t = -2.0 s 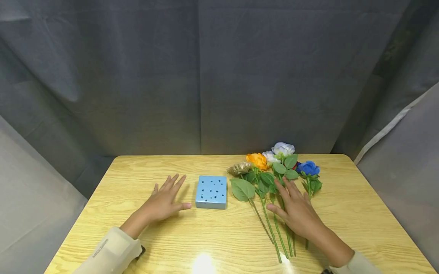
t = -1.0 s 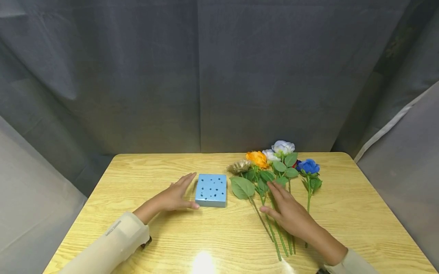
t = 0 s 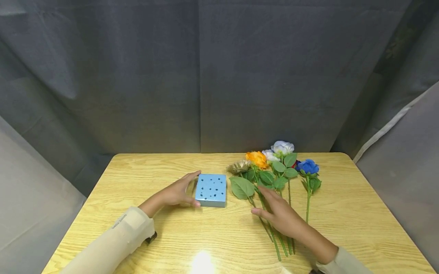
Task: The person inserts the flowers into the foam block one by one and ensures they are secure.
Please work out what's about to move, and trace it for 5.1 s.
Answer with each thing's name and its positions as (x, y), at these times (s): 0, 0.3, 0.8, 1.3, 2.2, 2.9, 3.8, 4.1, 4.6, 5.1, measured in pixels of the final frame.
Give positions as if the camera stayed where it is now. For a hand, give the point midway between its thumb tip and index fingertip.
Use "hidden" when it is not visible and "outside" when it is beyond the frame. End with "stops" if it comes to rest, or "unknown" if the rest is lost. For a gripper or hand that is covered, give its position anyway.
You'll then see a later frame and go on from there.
cream sunflower with stem: (245, 186) (245, 186) (245, 186) (245, 186) (245, 186) (241, 187) (241, 187) (239, 186) (237, 178) (230, 165)
right hand: (260, 195) (259, 196) (258, 196) (258, 198) (258, 202) (257, 201) (255, 203) (254, 204) (250, 196) (241, 188)

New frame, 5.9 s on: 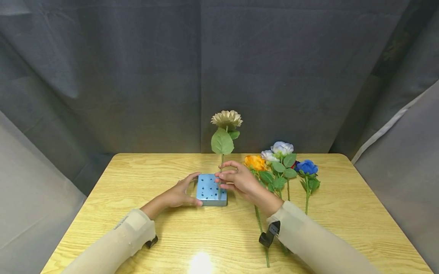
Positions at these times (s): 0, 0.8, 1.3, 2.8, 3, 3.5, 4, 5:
cream sunflower with stem: (224, 142) (218, 132) (213, 135) (207, 141) (207, 141) (206, 143) stops
right hand: (226, 170) (218, 158) (211, 159) (207, 165) (207, 165) (206, 169) stops

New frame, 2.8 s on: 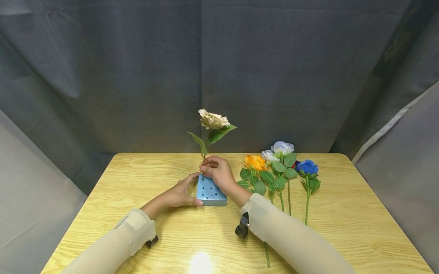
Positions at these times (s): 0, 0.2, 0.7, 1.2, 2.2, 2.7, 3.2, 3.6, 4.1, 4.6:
right hand: (208, 165) (207, 165) (207, 168) (207, 169) (206, 171) (206, 172) (207, 172) (207, 172) (209, 170) (225, 168)

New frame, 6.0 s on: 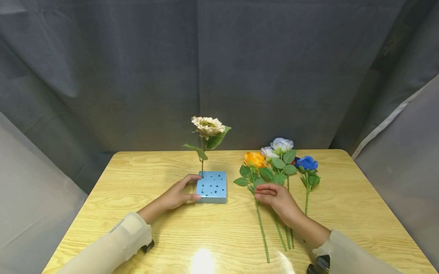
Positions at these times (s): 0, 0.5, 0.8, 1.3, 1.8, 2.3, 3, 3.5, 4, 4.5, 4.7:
orange rose with stem: (254, 190) (254, 190) (254, 190) (254, 190) (256, 191) (255, 190) (253, 188) (252, 187) (250, 185) (249, 170) (248, 159)
right hand: (261, 189) (266, 195) (267, 201) (265, 205) (264, 206) (264, 206) (260, 200) (260, 199) (259, 198) (255, 197) (253, 193)

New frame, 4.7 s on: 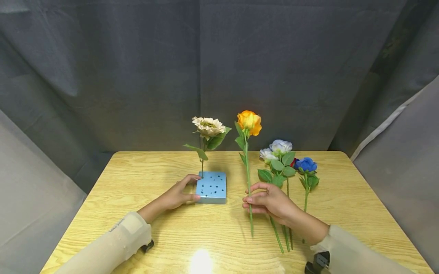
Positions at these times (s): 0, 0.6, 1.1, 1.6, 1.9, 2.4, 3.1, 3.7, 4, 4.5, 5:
orange rose with stem: (248, 160) (243, 137) (233, 125) (230, 118) (227, 117) (227, 120) (224, 123) (219, 124) (219, 124) (219, 125) (218, 129)
right hand: (252, 194) (244, 179) (235, 169) (227, 160) (223, 157) (222, 157) (221, 160) (219, 162) (219, 162) (218, 164) (218, 167)

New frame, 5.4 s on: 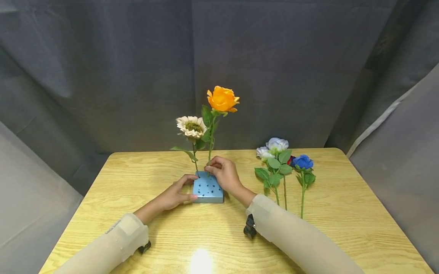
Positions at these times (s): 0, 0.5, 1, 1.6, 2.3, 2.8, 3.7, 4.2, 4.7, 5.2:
right hand: (213, 167) (213, 167) (214, 165) (221, 166) (234, 173) (243, 179) (263, 188) (272, 192) (273, 198) (271, 200)

